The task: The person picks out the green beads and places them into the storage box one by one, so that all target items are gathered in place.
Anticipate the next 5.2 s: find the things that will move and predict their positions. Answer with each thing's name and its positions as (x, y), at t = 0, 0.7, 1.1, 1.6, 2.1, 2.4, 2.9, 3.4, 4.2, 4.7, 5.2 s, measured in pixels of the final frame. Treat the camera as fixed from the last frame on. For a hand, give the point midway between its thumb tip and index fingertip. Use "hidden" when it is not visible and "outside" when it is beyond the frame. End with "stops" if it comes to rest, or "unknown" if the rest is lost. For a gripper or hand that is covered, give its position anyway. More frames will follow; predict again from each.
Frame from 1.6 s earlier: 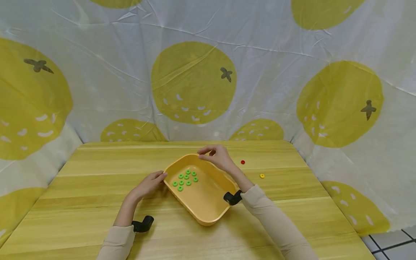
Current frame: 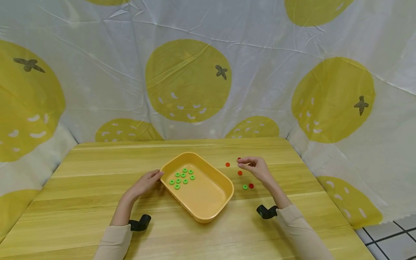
green ring-shaped bead: (245, 187) (245, 187) (245, 187) (245, 186) (245, 183) (244, 177) (241, 170) (233, 161) (207, 151) (189, 155) (185, 169)
right hand: (233, 164) (239, 173) (236, 182) (237, 186) (239, 186) (240, 180) (236, 170) (229, 162) (203, 152) (184, 156) (179, 171)

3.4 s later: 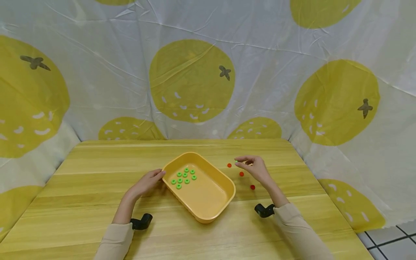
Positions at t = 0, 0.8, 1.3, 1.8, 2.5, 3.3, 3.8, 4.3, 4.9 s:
green ring-shaped bead: (235, 162) (210, 151) (191, 155) (187, 169) (189, 176) stops
right hand: (231, 163) (205, 152) (186, 155) (181, 171) (182, 178) (183, 178) (182, 171) (191, 159) (212, 152)

